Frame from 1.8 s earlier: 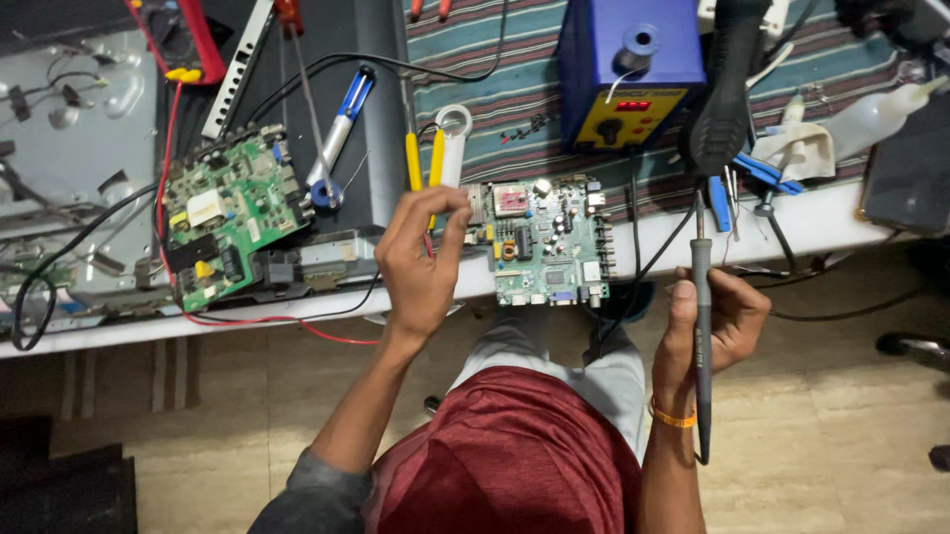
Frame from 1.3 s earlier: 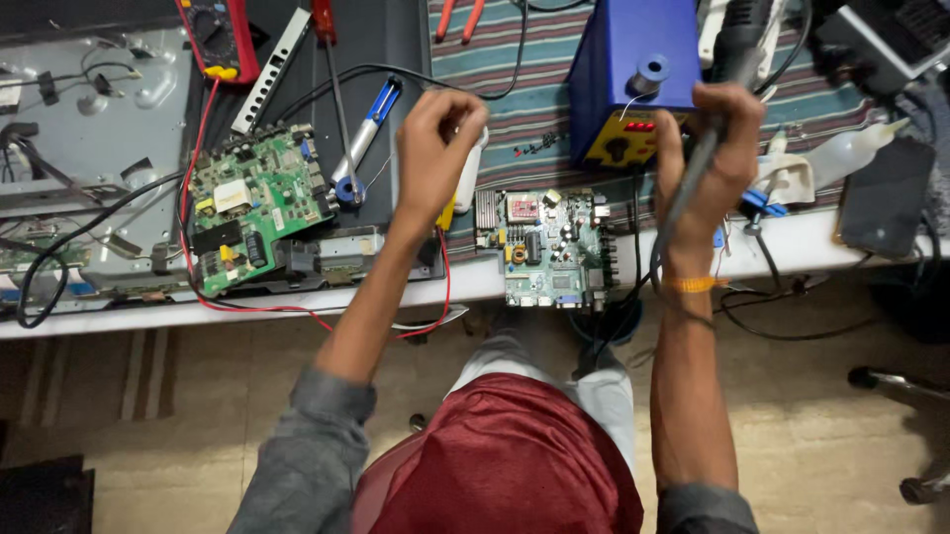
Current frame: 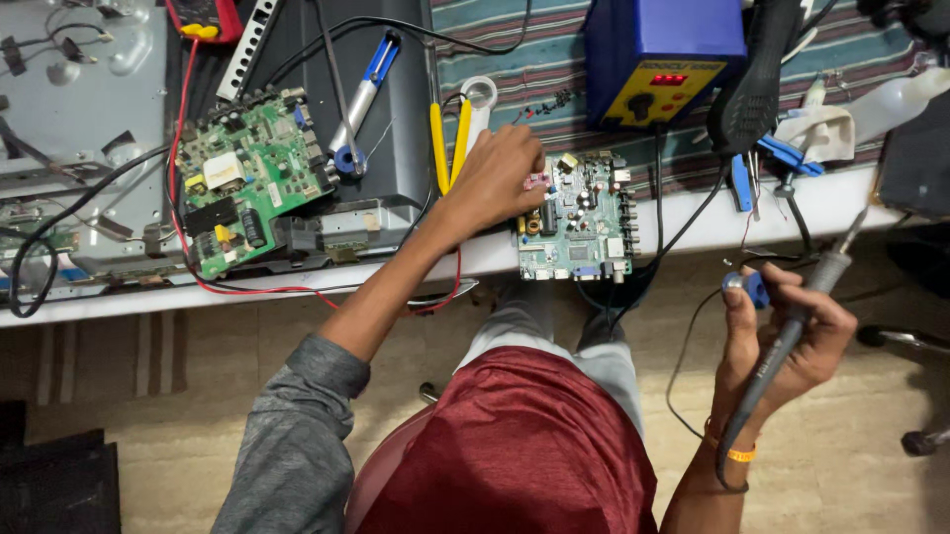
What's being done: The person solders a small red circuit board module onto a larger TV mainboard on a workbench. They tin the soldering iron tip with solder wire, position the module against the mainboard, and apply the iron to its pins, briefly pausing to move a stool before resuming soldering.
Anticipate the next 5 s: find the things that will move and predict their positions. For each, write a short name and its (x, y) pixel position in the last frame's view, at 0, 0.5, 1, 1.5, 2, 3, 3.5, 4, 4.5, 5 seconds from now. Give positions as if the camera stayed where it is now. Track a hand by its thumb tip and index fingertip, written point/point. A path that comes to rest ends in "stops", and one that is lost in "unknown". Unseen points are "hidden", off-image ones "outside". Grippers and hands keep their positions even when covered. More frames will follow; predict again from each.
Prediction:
grey soldering iron: (794, 323) (776, 362) (758, 363) (666, 349) (655, 269) (660, 312) (665, 296) (690, 285) (693, 234) (652, 278)
blue solder wire spool: (747, 288) (727, 328) (711, 330) (612, 331) (487, 277) (513, 310) (527, 309) (552, 307) (592, 325) (555, 327)
small red circuit module: (536, 181) (631, 245) (625, 240) (628, 242) (624, 243) (616, 274) (620, 263) (647, 249) (649, 203) (596, 240)
green TV mainboard with silver heatsink: (570, 218) (570, 218) (570, 218) (570, 218) (570, 218) (570, 218) (570, 218) (589, 206) (580, 217) (586, 209)
left hand: (542, 191)/(536, 170) (635, 254)/(630, 235) (628, 247)/(626, 222) (614, 332)/(632, 303) (509, 291)/(507, 257) (535, 308)/(536, 285) (545, 312)/(535, 266) (568, 310)/(570, 279) (609, 334)/(611, 287) (579, 323)/(577, 309)
right hand: (734, 288)/(788, 299) (717, 326)/(764, 338) (701, 331)/(751, 334) (601, 352)/(657, 339) (631, 252)/(647, 244) (631, 285)/(654, 290) (638, 272)/(660, 276) (664, 257)/(682, 264) (666, 208)/(683, 209) (613, 247)/(635, 247)

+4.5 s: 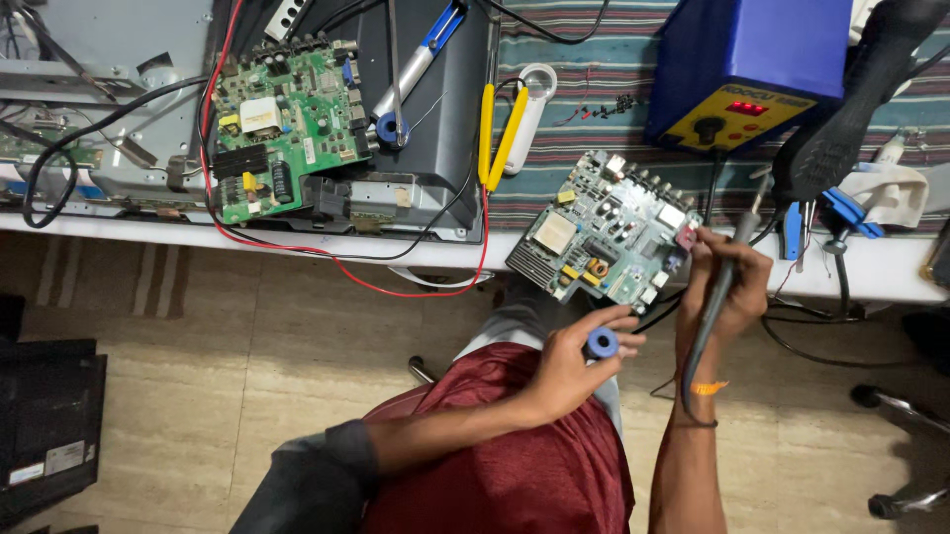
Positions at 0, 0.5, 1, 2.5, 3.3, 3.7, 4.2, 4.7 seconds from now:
grey soldering iron: (724, 276) (676, 315) (630, 284) (630, 361) (596, 281) (592, 324) (606, 383) (579, 403)
blue solder wire spool: (600, 344) (562, 340) (496, 260) (534, 327) (472, 285) (467, 292) (483, 303) (479, 314)
small red circuit module: (687, 236) (627, 265) (569, 248) (569, 248) (564, 249) (551, 291) stops
left hand: (615, 358)/(627, 311) (589, 342)/(589, 327) (523, 261)/(516, 255) (549, 343)/(564, 316) (502, 282)/(493, 280) (497, 288)/(486, 286) (512, 301)/(499, 292) (509, 311)/(500, 304)
right hand: (702, 243)/(720, 248) (641, 275)/(665, 279) (597, 265)/(613, 263) (597, 334)/(624, 341) (577, 258)/(583, 251) (565, 302)/(577, 298) (573, 371)/(590, 337) (562, 374)/(584, 367)

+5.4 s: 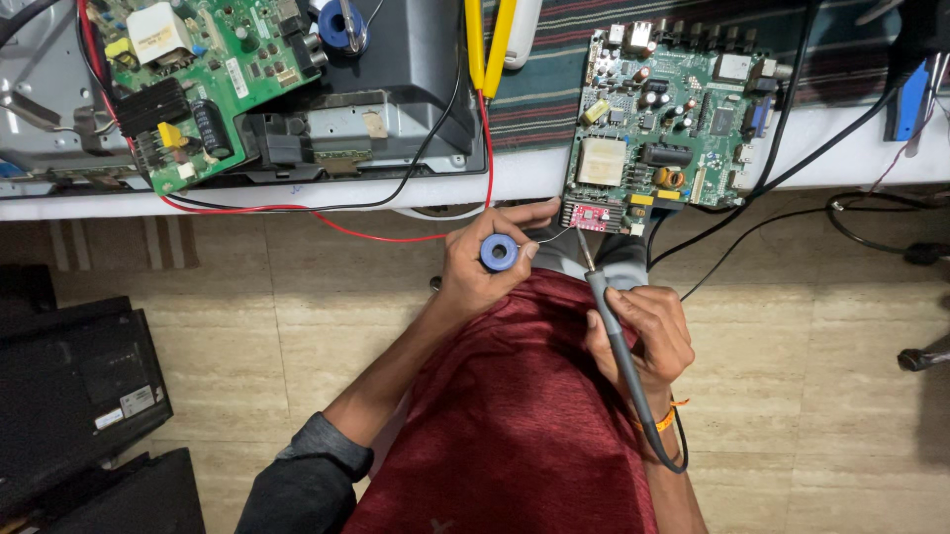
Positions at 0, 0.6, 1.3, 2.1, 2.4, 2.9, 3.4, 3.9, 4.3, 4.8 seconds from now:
grey soldering iron: (615, 335) (611, 333) (612, 331) (615, 328) (630, 331) stops
blue solder wire spool: (499, 252) (499, 252) (504, 250) (508, 244) (504, 244) (534, 254) (535, 252) (536, 250) (541, 248) (545, 246)
left hand: (536, 245)/(527, 238) (536, 246)/(526, 237) (541, 242)/(530, 235) (544, 237)/(532, 230) (541, 236)/(530, 228) (569, 249)/(556, 242) (572, 250)/(560, 239) (574, 249)/(560, 237) (578, 246)/(564, 234) (581, 244)/(567, 232)
right hand: (593, 306)/(611, 295) (589, 304)/(608, 291) (591, 303)/(608, 289) (590, 300)/(609, 286) (609, 305)/(631, 294) stops

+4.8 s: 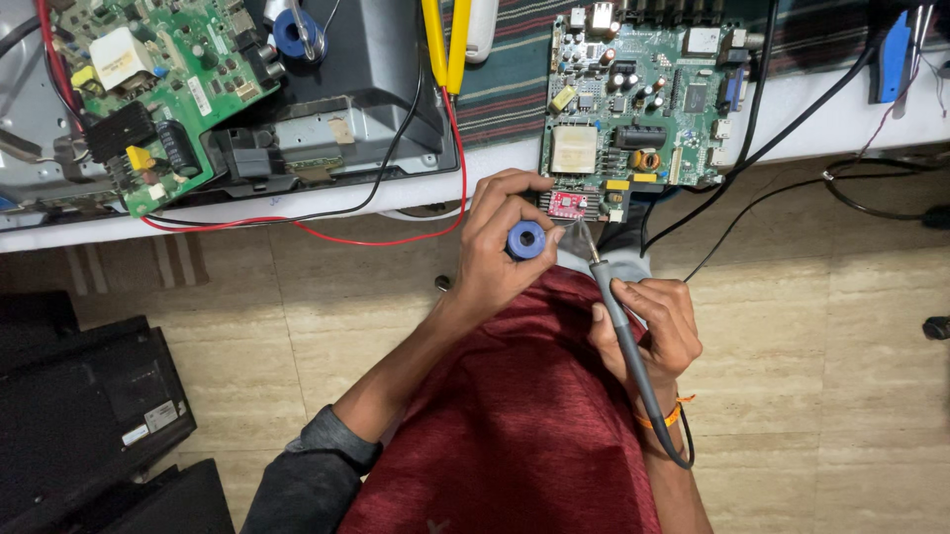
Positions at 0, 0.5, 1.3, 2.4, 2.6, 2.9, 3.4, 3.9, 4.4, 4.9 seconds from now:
grey soldering iron: (622, 326) (633, 323) (728, 252) (706, 252) (706, 252) (705, 251) (711, 253) (702, 270) (611, 303) (603, 304)
blue solder wire spool: (525, 240) (519, 238) (528, 189) (531, 189) (532, 189) (533, 189) (523, 184) (501, 198) (507, 213) (507, 212)
left hand: (561, 237)/(546, 225) (555, 230)/(539, 220) (564, 208)/(548, 191) (562, 205)/(549, 191) (566, 205)/(550, 190) (566, 204)/(550, 189) (555, 199)/(544, 181) (530, 202)/(521, 191) (536, 212)/(528, 199) (538, 212)/(528, 199)
right hand: (598, 301)/(616, 284) (609, 300)/(631, 284) (682, 244)/(684, 223) (656, 247)/(663, 219) (656, 248)/(664, 219) (655, 247)/(662, 218) (664, 248)/(668, 220) (658, 250)/(670, 229) (589, 276)/(606, 263) (578, 277)/(594, 267)

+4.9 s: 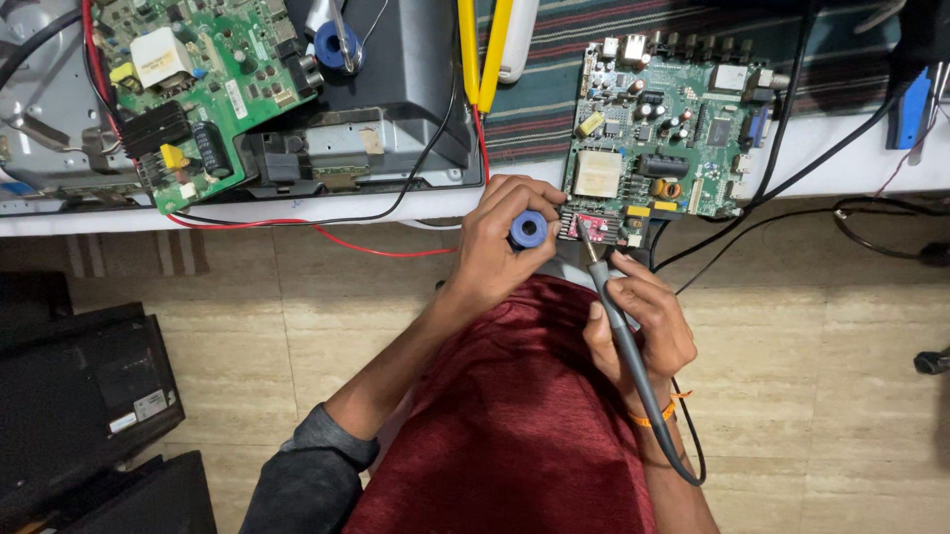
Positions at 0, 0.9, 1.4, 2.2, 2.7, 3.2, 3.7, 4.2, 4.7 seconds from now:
grey soldering iron: (619, 326) (623, 328) (632, 334) (673, 341) (686, 357) (705, 365) (672, 361) (674, 312) (636, 260)
blue solder wire spool: (528, 230) (532, 226) (530, 218) (534, 120) (523, 116) stops
left hand: (558, 232)/(549, 218) (556, 229)/(550, 214) (560, 221)/(551, 207) (571, 132)/(547, 83) outside outside (535, 242)/(545, 229) (532, 248)/(529, 239) (531, 259)/(530, 251)
right hand: (595, 298)/(612, 289) (602, 298)/(619, 290) (614, 304)/(631, 292) (657, 317)/(681, 307) (667, 329)/(695, 320) (687, 341)/(716, 330) (656, 334)/(680, 325) (643, 278)/(663, 279) (605, 233)/(615, 234)

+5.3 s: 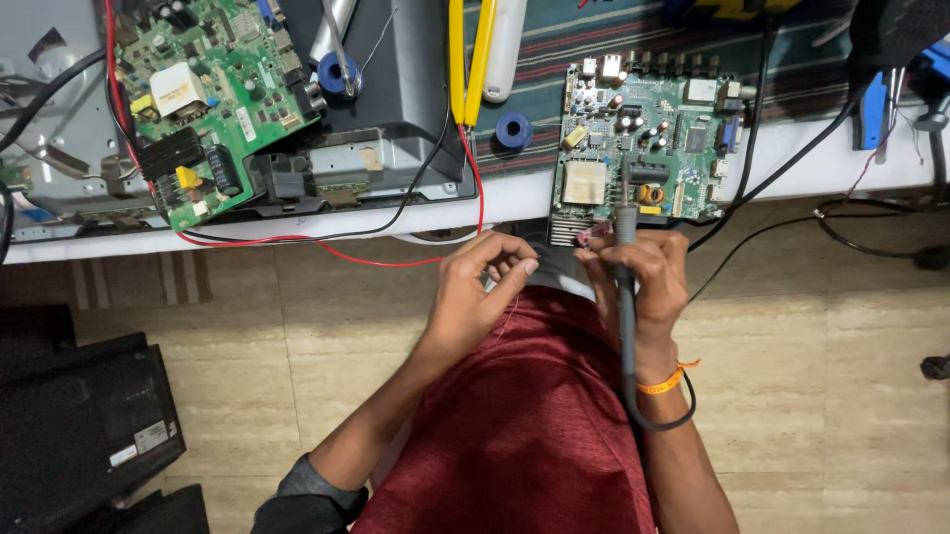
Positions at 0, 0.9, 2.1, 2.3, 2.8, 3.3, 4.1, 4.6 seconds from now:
grey soldering iron: (625, 274) (613, 272) (623, 278) (620, 277) (618, 276) (629, 295) (621, 320) (635, 308)
short thin red wire: (514, 301) (541, 246) (550, 249) (546, 250) (511, 286) (522, 289) (560, 287) (570, 275)
left hand: (531, 263)/(530, 255) (539, 248)/(540, 232) (543, 254)/(545, 241) (540, 252)/(540, 239) (520, 241)/(527, 227) (509, 238)/(517, 232) (539, 275)/(548, 257) (551, 274)/(549, 260)
right hand: (576, 250)/(612, 252) (566, 249)/(596, 245) (574, 252)/(606, 255) (570, 251)/(603, 252) (571, 248)/(599, 248) (575, 270)/(621, 279) (571, 298)/(611, 307) (587, 283)/(629, 290)

